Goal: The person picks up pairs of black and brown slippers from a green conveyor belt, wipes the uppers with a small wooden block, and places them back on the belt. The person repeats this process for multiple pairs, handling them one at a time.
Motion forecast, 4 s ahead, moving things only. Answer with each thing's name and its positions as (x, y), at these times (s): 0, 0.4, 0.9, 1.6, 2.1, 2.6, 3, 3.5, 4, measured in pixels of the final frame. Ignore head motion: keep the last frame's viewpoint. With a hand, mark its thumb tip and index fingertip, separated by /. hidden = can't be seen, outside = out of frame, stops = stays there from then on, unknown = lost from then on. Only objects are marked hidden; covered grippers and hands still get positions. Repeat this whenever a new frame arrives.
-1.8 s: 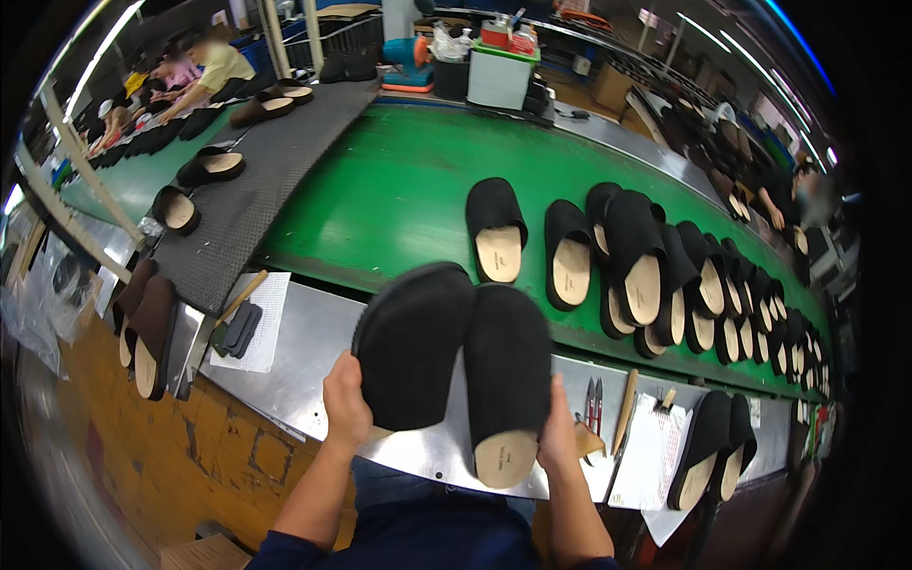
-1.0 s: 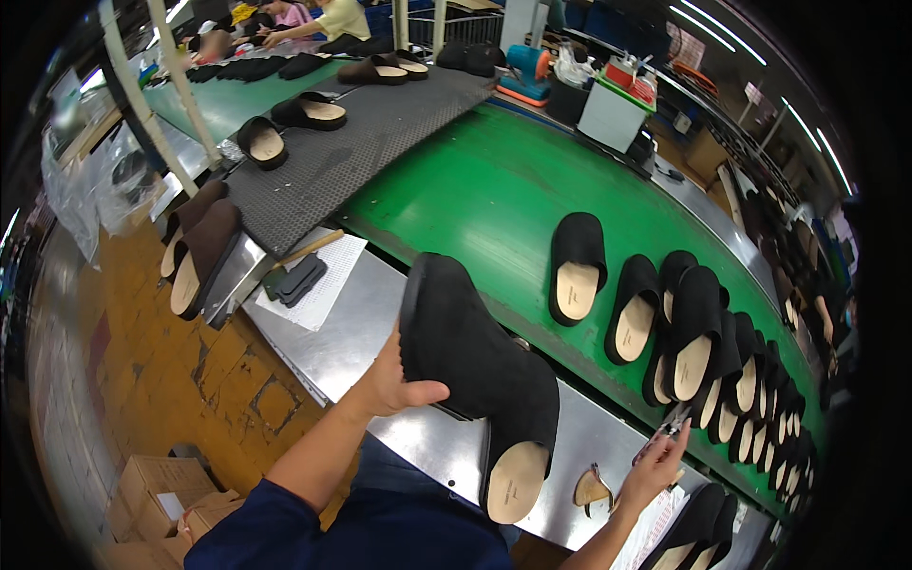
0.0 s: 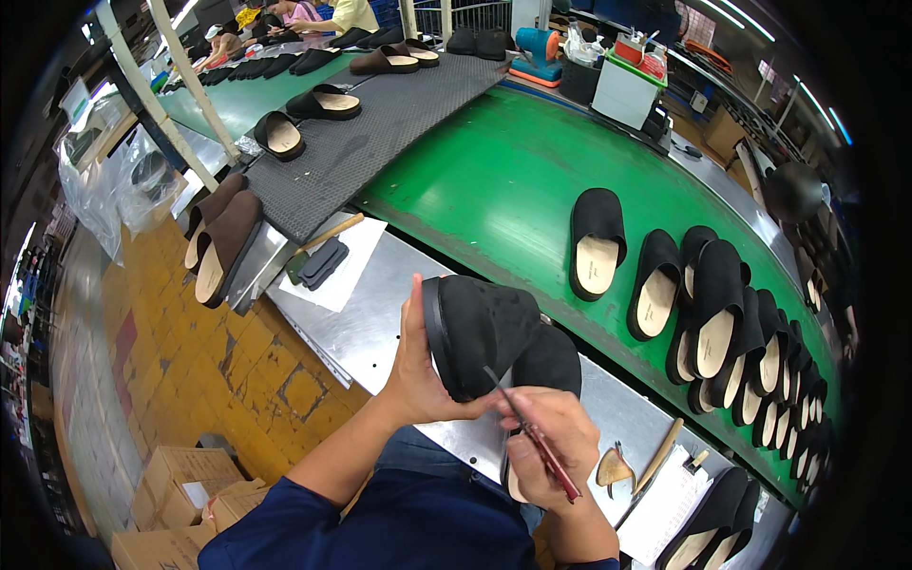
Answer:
black slipper with tan insole: (480, 335) (405, 289) (442, 260) (520, 286) (532, 331) (430, 291) (454, 387) (516, 397) (486, 379)
black slipper with tan insole: (549, 373) (549, 373) (549, 373) (549, 373) (549, 373) (543, 390) (551, 385) (598, 394) (552, 390)
red-handled thread snips: (533, 435) (617, 431) (620, 439) stops
left hand: (489, 397)/(422, 278) (415, 342)/(399, 293) (437, 296)/(424, 239) (550, 348)/(492, 224) (559, 370)/(496, 283) (451, 355)/(409, 287) (407, 339)/(465, 331) (480, 349)/(528, 347) (466, 328)/(511, 330)
right hand: (507, 429)/(517, 391) (614, 432)/(625, 416) (688, 496)/(697, 489) (670, 411)/(675, 405) (568, 383)/(582, 364) (501, 437)/(517, 437) (521, 411)/(524, 435) (571, 421)/(562, 434) (619, 436)/(613, 429)

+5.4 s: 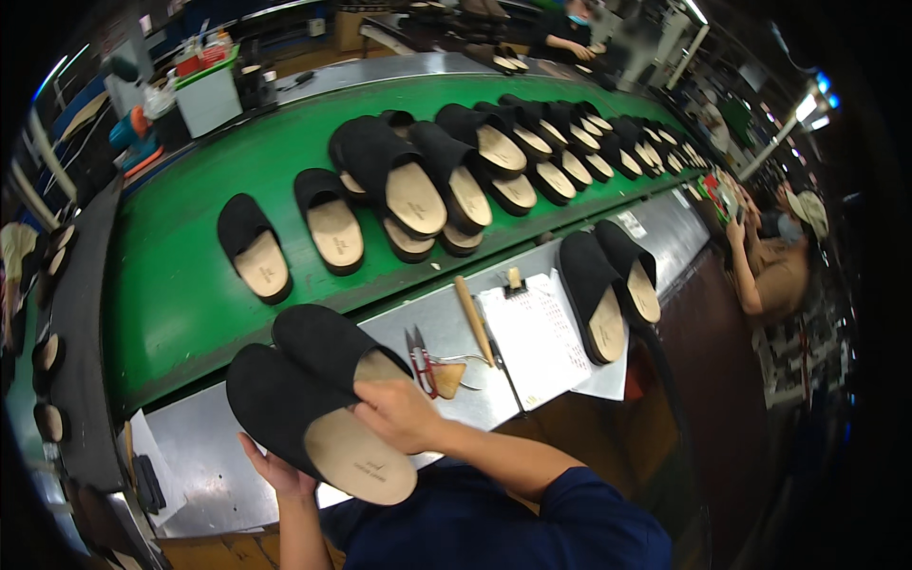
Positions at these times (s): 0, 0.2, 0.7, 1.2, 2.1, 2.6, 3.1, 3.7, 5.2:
black slipper with tan insole: (316, 425) (424, 347) (697, 318) stops
black slipper with tan insole: (339, 353) (481, 277) (708, 354) stops
black slipper with tan insole: (390, 175) (390, 175) (390, 175) (397, 177) (293, 410) (281, 394) (274, 388) (289, 399) (298, 417)
black slipper with tan insole: (452, 175) (452, 175) (452, 175) (447, 162) (339, 379) (353, 361) (352, 348) (356, 358) (380, 370)
left hand: (240, 433)/(270, 397) (246, 422)/(270, 390) (268, 383)/(265, 363) (316, 386)/(306, 370) (301, 443)/(267, 416) (270, 436)/(289, 400) (265, 439)/(272, 396) (253, 428)/(264, 400) (251, 429)/(273, 399)
right hand: (356, 406)/(369, 404) (497, 340)/(506, 352) (719, 290)/(721, 282) (434, 168)/(459, 176) (379, 401)/(387, 354) (385, 362)/(358, 373) (389, 354)/(355, 360) (387, 347)/(357, 330) (401, 370)/(369, 372)

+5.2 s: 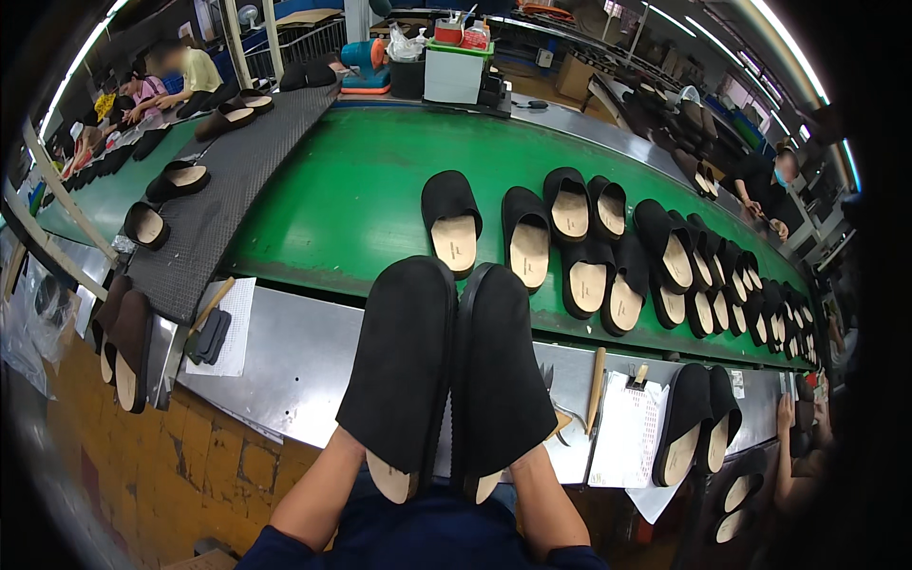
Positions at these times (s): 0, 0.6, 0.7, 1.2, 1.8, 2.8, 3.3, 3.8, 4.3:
black slipper with tan insole: (400, 373) (384, 337) (403, 339) (440, 331) (238, 152) stops
black slipper with tan insole: (500, 379) (494, 342) (508, 339) (536, 325) (270, 126) stops
black slipper with tan insole: (452, 221) (452, 221) (452, 221) (452, 221) (452, 221) (452, 221) (442, 226) (397, 329) (400, 326)
black slipper with tan insole: (526, 238) (526, 238) (526, 238) (526, 238) (526, 238) (526, 238) (526, 238) (509, 260) (475, 335)
left hand: (363, 356)/(399, 345) (327, 365)/(354, 341) (333, 362)/(360, 345) (346, 363)/(371, 349) (345, 369)/(328, 348) (339, 158)/(328, 150) (427, 245)/(415, 256) (358, 396)/(360, 388) (390, 313)/(363, 286)
right hand: (525, 389)/(498, 374) (542, 373)/(521, 359) (550, 374)/(526, 352) (562, 367)/(537, 345) (495, 363)/(498, 355) (459, 384)/(461, 372) (480, 329)/(500, 308) (496, 311)/(531, 276) (484, 398)/(514, 370)

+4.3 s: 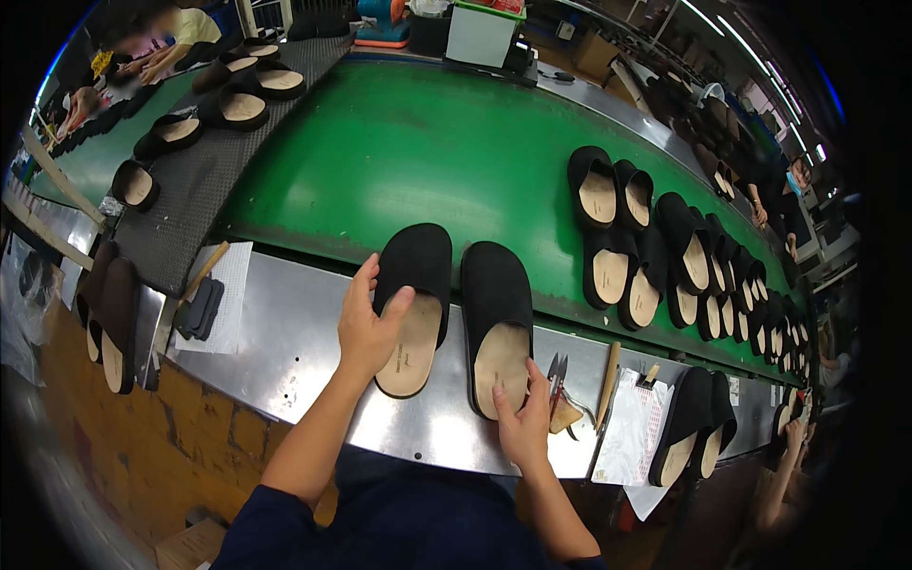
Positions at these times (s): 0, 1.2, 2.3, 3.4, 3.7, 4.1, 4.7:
black slipper with tan insole: (412, 308) (425, 299) (396, 337) (400, 361) (400, 334) (424, 338) (395, 356)
black slipper with tan insole: (497, 328) (530, 326) (517, 361) (520, 369) (546, 355) (551, 354) (503, 375)
left hand: (404, 297)/(374, 263) (386, 321)/(407, 290) (343, 318)/(402, 311) (349, 337)/(402, 320) (324, 350)/(373, 319) (335, 361)/(384, 332) (356, 345)/(392, 334)
right hand: (498, 392)/(530, 364) (544, 351)/(532, 326) (555, 350)/(517, 331) (540, 367)/(509, 352) (584, 378)/(547, 351) (592, 387)/(557, 349) (532, 366)/(485, 357)

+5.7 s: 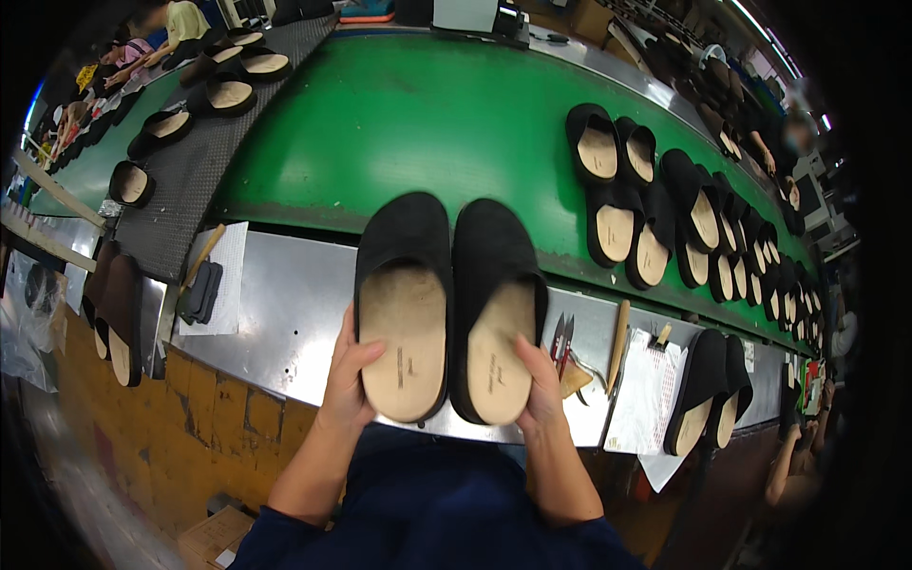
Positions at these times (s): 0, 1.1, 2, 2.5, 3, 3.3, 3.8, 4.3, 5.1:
black slipper with tan insole: (403, 306) (388, 312) (413, 291) (401, 271) (302, 50) (291, 32) (291, 32) (291, 32) hidden
black slipper with tan insole: (497, 311) (506, 330) (478, 290) (462, 282) (348, 26) (322, 11) (322, 11) (322, 11) hidden
black slipper with tan insole: (613, 224) (613, 224) (613, 224) (613, 224) (613, 224) (613, 224) (613, 224) (586, 229) (404, 311)
black slipper with tan insole: (653, 241) (653, 241) (653, 241) (653, 241) (653, 241) (653, 241) (653, 241) (638, 264) (479, 312)
left hand: (371, 344)/(382, 298) (365, 355)/(370, 331) (381, 323)/(367, 308) (432, 275)/(415, 285) (320, 7)/(305, 20) (408, 132)/(402, 122) (276, 330)/(277, 318) (309, 361)/(309, 347) (374, 316)/(363, 284)
right hand: (516, 339)/(505, 312) (477, 368)/(480, 346) (482, 330)/(511, 299) (501, 322)/(502, 306) (496, 337)/(501, 331) (491, 335)/(496, 327) (578, 274)/(588, 266) (621, 235)/(627, 256) (506, 316)/(521, 292)

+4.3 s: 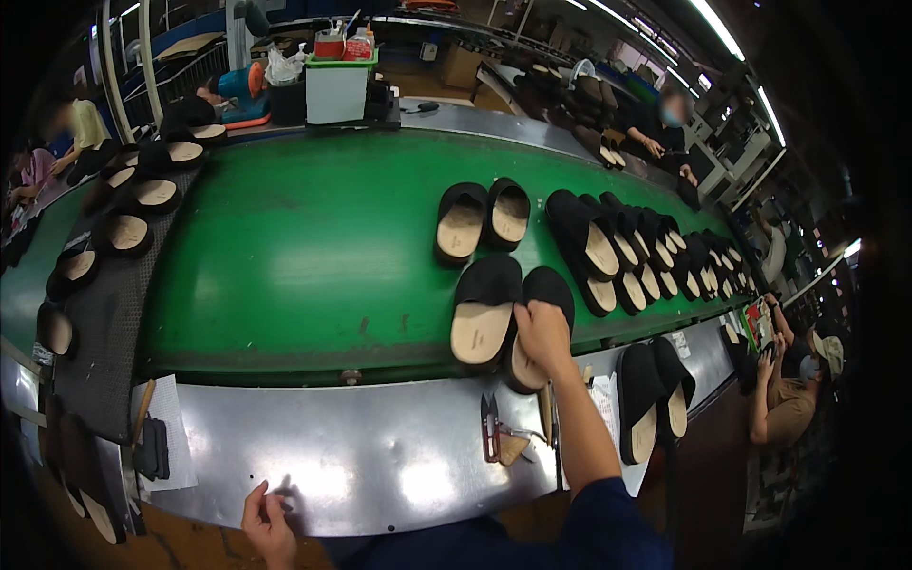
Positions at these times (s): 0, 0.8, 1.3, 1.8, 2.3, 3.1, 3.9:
black slipper with tan insole: (484, 309) (340, 432) (351, 434) (348, 441) (335, 442) (349, 436) (359, 439)
black slipper with tan insole: (542, 325) (406, 415) (437, 418) (446, 422) (425, 432) (445, 409) (442, 408)
left hand: (271, 495)/(267, 482) (314, 445)/(296, 417) (311, 450)/(322, 418) (294, 459)/(303, 418) (293, 445)/(333, 424) (301, 444)/(344, 420) (302, 435)/(345, 411)
right hand: (518, 304)/(529, 320) (432, 412)/(440, 384) (479, 407)/(441, 407) (502, 403)/(450, 400) (479, 404)/(456, 373) (485, 401)/(451, 384) (478, 395)/(444, 390)

